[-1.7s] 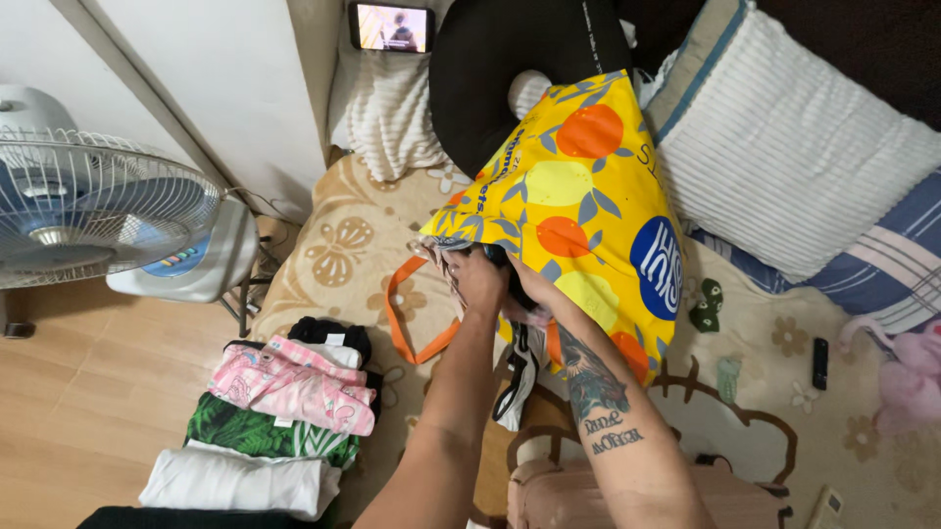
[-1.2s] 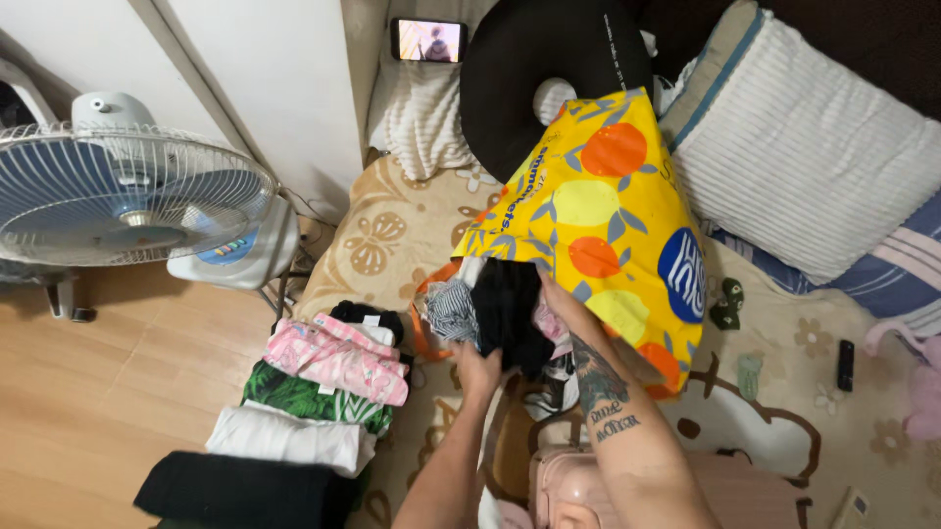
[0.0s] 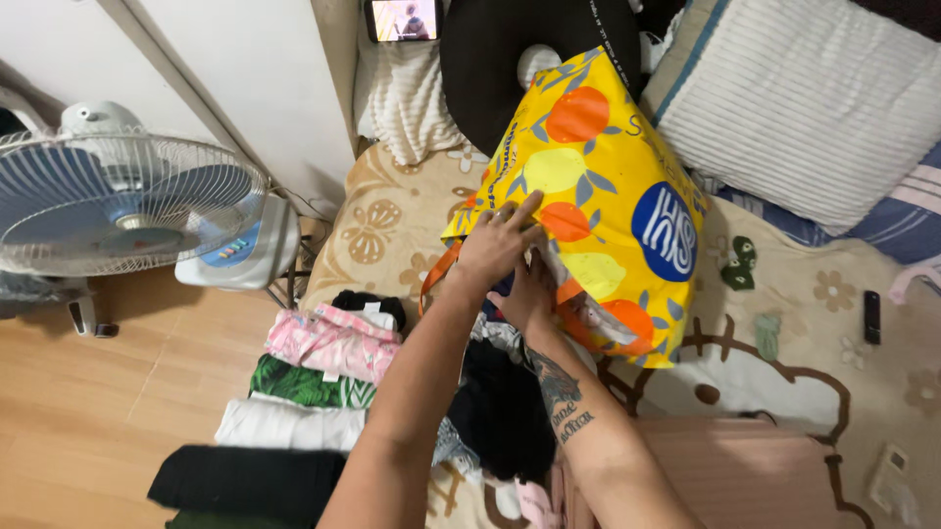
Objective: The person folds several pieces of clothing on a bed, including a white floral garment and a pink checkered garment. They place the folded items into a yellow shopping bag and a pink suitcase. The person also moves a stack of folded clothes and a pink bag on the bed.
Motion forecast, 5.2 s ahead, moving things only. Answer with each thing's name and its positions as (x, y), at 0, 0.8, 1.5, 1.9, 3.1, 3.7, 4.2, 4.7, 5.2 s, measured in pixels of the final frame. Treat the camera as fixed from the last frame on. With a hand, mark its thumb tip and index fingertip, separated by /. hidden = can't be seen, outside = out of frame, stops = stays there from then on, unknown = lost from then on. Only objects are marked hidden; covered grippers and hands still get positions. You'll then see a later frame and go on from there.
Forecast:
yellow fruit-print shopping bag: (595, 213) (601, 198) (618, 192) (656, 179) (798, 359) outside hidden outside outside
bunch of mixed dark clothes: (497, 404) (500, 419) (492, 420) (458, 421) stops
left hand: (525, 241)/(539, 229) (536, 214)/(550, 206) (509, 356)/(492, 319) (548, 290)/(537, 256) (717, 307)/(731, 306) outside unknown
right hand: (491, 297)/(523, 245) (496, 369)/(492, 351) (580, 247)/(596, 239) (627, 208)/(673, 169) (935, 218)/(931, 208) outside unknown

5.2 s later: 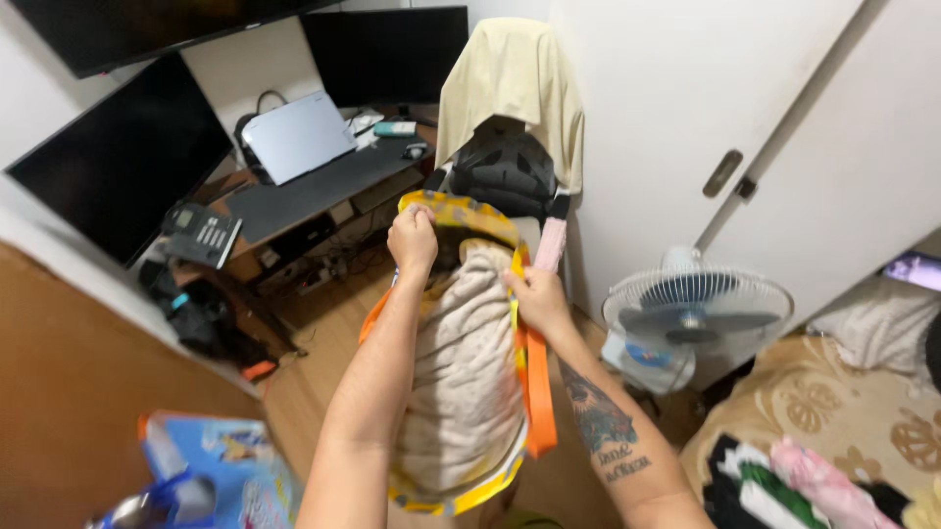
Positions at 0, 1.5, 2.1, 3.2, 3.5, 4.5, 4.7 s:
yellow fruit-print shopping bag: (459, 353) (489, 186) (483, 194) (496, 173) (505, 185) hidden hidden
left hand: (421, 217)/(432, 222) (472, 205)/(473, 194) (413, 171)/(414, 182) (554, 220)/(558, 187) (607, 291)/(626, 261) outside outside
right hand: (507, 278)/(516, 290) (554, 186)/(564, 173) (553, 143)/(552, 153) (556, 223)/(583, 208) (615, 302)/(651, 299) outside outside

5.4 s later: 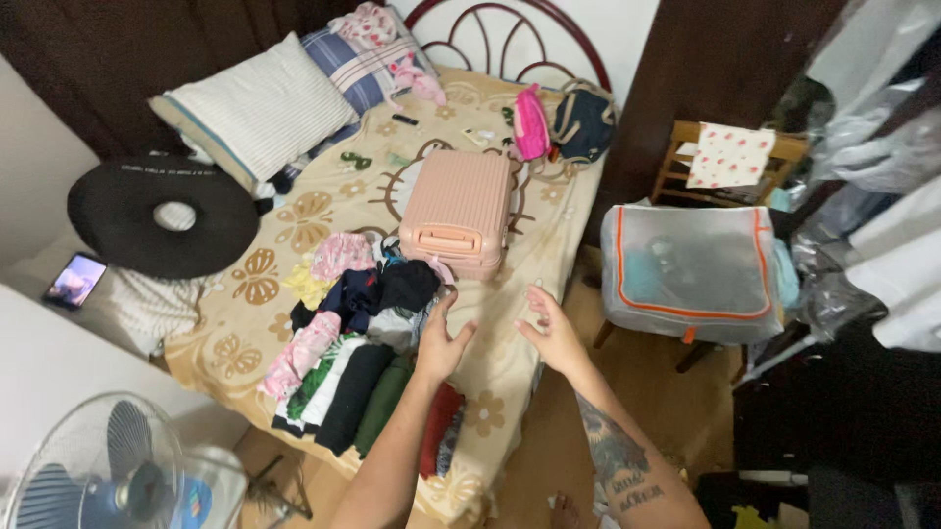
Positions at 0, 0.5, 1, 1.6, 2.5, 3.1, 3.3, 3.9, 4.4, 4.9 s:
bunch of mixed dark clothes: (375, 294) (375, 294) (375, 294) (375, 294) (375, 294) (375, 294) (375, 294) (375, 294) (375, 294) (356, 280)
left hand: (473, 317)/(453, 288) (498, 281)/(474, 261) (475, 269)/(454, 258) (466, 215)/(445, 209) (485, 220)/(479, 215) (476, 217)/(456, 211) (473, 218)/(461, 218) (470, 206)/(450, 185) (457, 238)/(437, 249) (416, 256)/(394, 267)
right hand: (516, 321)/(531, 283) (535, 264)/(536, 235) (524, 227)/(522, 203) (487, 188)/(479, 173) (476, 223)/(457, 213) (489, 208)/(472, 193) (493, 203)/(473, 190) (495, 198)/(460, 179) (459, 208)/(433, 191) (415, 226)/(393, 215)

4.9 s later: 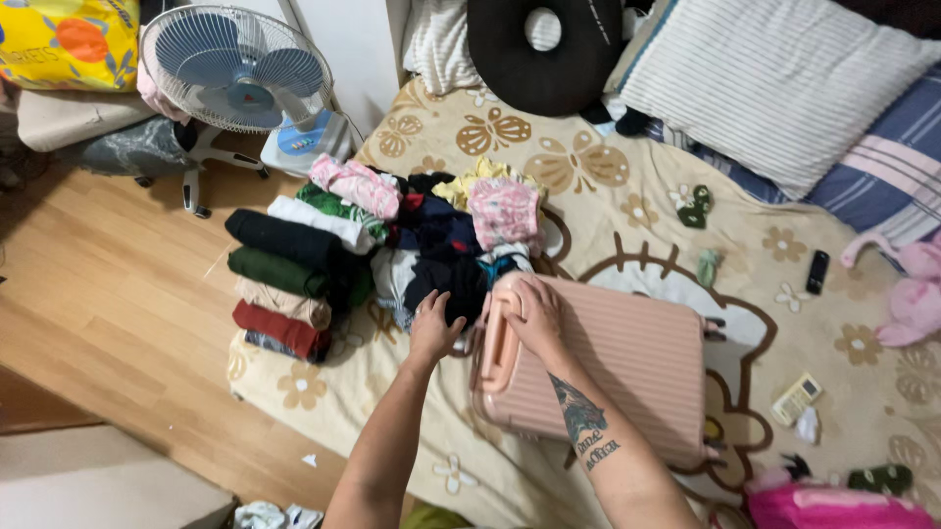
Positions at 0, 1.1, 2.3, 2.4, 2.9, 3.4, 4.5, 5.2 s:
pink checkered shorts: (504, 212) (576, 182) (627, 198) (624, 203) (642, 142) (613, 247) (640, 395) (643, 446)
bunch of mixed dark clothes: (441, 250) (530, 214) (568, 207) (571, 197) (590, 175) (635, 332) stops
left hand: (462, 321)/(445, 293) (544, 212)/(521, 199) (604, 229)/(593, 210) (604, 228)/(594, 209) (619, 189)/(607, 152) (663, 197)/(646, 176) (587, 261)/(598, 264) (719, 352)/(737, 346)
right hand: (507, 315)/(520, 281) (568, 218)/(587, 196) (628, 210)/(629, 215) (631, 208)/(633, 212) (640, 151)/(642, 144) (675, 198)/(671, 179) (850, 328)/(820, 335) (777, 453)/(845, 429)

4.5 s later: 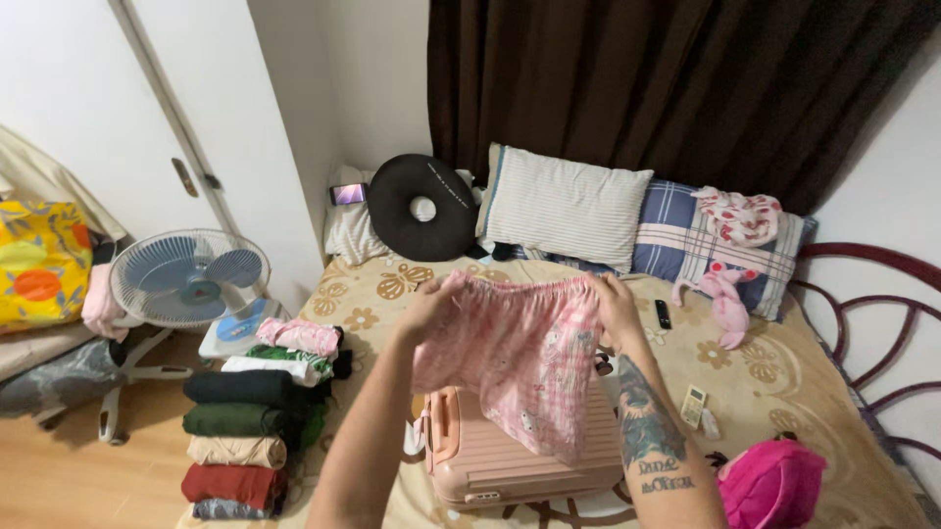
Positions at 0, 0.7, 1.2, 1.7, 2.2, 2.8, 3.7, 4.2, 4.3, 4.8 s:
pink checkered shorts: (515, 353) (514, 356) (530, 389) (556, 284) (514, 398) (511, 408) (507, 392) (504, 387) (502, 386) (494, 388)
left hand: (456, 281)/(465, 286) (532, 300)/(542, 298) (528, 313)/(524, 305) (518, 272)/(525, 257) (495, 468)/(498, 461) (484, 472)/(486, 446) (493, 443)/(486, 446) (496, 460)/(505, 437) (496, 455)/(502, 438) (494, 432)/(487, 433)
right hand: (591, 277)/(587, 289) (556, 316)/(574, 292) (567, 332)/(571, 318) (587, 291)/(589, 276) (548, 465)/(548, 448) (544, 455)/(548, 441) (537, 444)/(530, 436) (519, 427)/(521, 423) (525, 429)/(520, 424) (518, 428)/(512, 418)

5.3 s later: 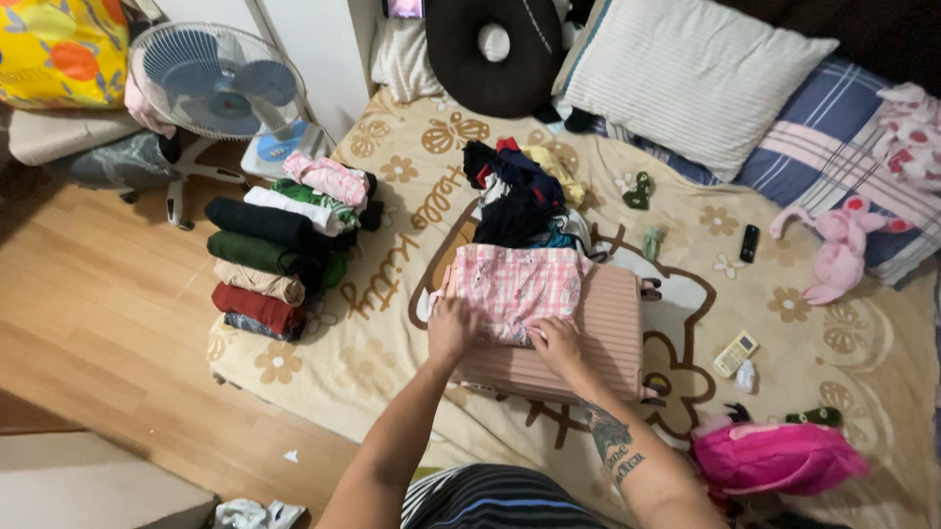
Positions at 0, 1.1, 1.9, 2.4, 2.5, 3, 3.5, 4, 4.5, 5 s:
pink checkered shorts: (512, 291) (521, 288) (541, 283) (526, 283) (521, 284) (529, 286) (633, 114) (532, 306) (538, 316) (530, 313)
left hand: (481, 312)/(466, 300) (519, 348)/(516, 325) (519, 285)/(526, 274) (497, 259)/(489, 250) (495, 256)/(484, 250) (507, 250)/(495, 239) (542, 95)/(539, 71) (467, 362)/(476, 352) (493, 411)/(499, 362) (471, 400)/(492, 361)
right hand: (530, 333)/(531, 324) (541, 354)/(536, 336) (569, 291)/(575, 272) (566, 287)/(576, 268) (561, 296)/(584, 285) (607, 279)/(615, 261) (768, 125)/(772, 102) (584, 379)/(585, 368) (525, 403)/(539, 364) (521, 403)/(532, 367)

